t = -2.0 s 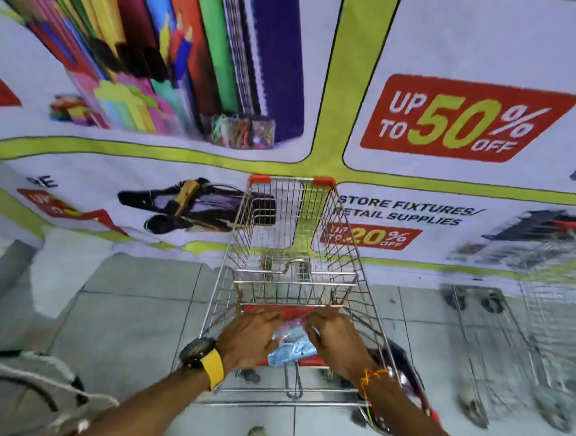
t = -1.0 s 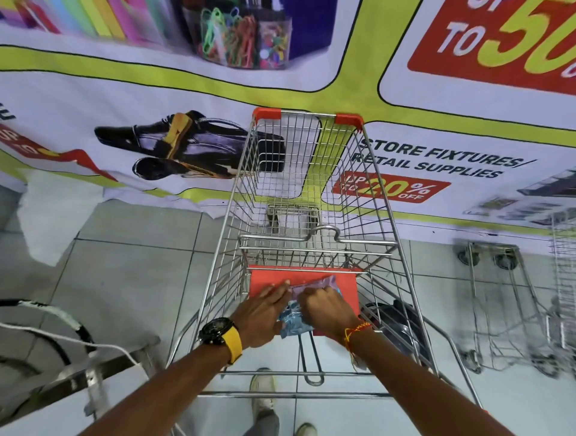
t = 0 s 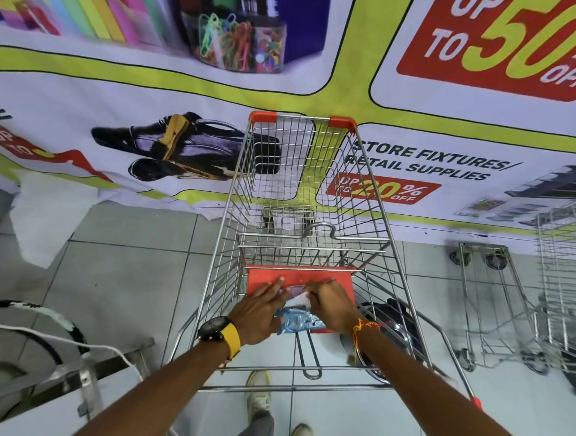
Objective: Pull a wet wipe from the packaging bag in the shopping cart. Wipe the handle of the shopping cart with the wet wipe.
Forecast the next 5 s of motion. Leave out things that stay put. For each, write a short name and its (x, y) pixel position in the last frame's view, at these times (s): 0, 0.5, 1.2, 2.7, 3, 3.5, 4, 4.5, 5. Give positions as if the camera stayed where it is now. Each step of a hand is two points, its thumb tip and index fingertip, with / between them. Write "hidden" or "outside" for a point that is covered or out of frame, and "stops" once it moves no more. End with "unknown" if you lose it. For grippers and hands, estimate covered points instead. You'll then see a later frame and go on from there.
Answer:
blue wet wipe packet: (299, 314) (301, 314) (307, 311) (309, 338) stops
white wet wipe: (300, 301) (305, 301) (316, 287) outside outside outside outside outside outside
left hand: (285, 315)/(290, 285) (288, 300)/(294, 294) (284, 305)/(292, 287) outside outside outside outside outside/(277, 421) outside/(182, 385)
right hand: (313, 294)/(307, 300) (307, 299)/(307, 298) (323, 284)/(325, 284) outside outside outside outside outside outside

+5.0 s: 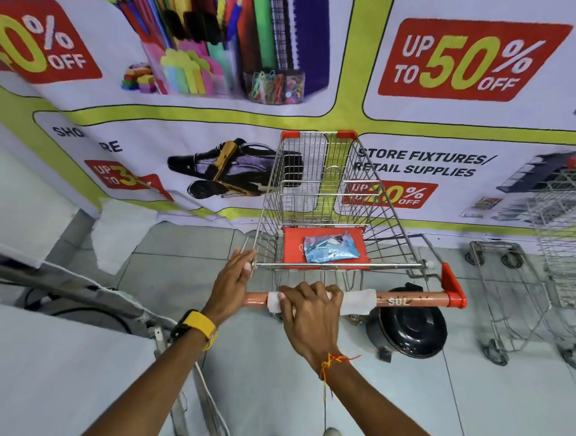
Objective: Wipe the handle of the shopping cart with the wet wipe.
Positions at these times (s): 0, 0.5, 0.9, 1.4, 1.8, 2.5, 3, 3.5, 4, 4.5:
white wet wipe: (324, 301) (309, 301) (391, 297) (422, 299) (322, 302) (393, 298) (398, 297) (306, 300) (390, 296) (470, 284)
left hand: (252, 262)/(256, 252) (250, 263)/(253, 252) (252, 266)/(254, 252) (255, 268)/(254, 253) (257, 269)/(256, 253) (251, 266)/(254, 251) (255, 264)/(254, 249) (253, 262)/(253, 248) (253, 263)/(255, 247) (275, 271)/(270, 244)
right hand: (286, 297)/(284, 291) (264, 307)/(264, 291) (348, 302)/(347, 288) (380, 296)/(372, 289) (276, 300)/(278, 295) (346, 302)/(347, 290) (351, 298)/(351, 289) (255, 303)/(258, 293) (341, 298)/(341, 285) (462, 284)/(452, 270)

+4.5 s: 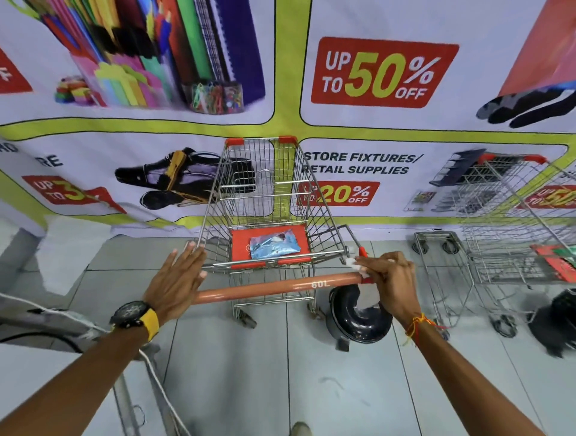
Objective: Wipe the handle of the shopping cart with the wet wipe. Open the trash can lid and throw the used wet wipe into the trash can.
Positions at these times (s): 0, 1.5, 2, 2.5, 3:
white wet wipe: (358, 267) (475, 260) (448, 266) (442, 274) (407, 272)
left hand: (202, 272)/(201, 248) (395, 257)/(394, 237) (390, 254)/(392, 234) (391, 255)/(393, 233) (388, 258)/(390, 235)
right hand: (366, 269)/(357, 257) (463, 283)/(462, 274) (436, 290)/(438, 285) (439, 301)/(429, 292) (423, 299)/(414, 288)

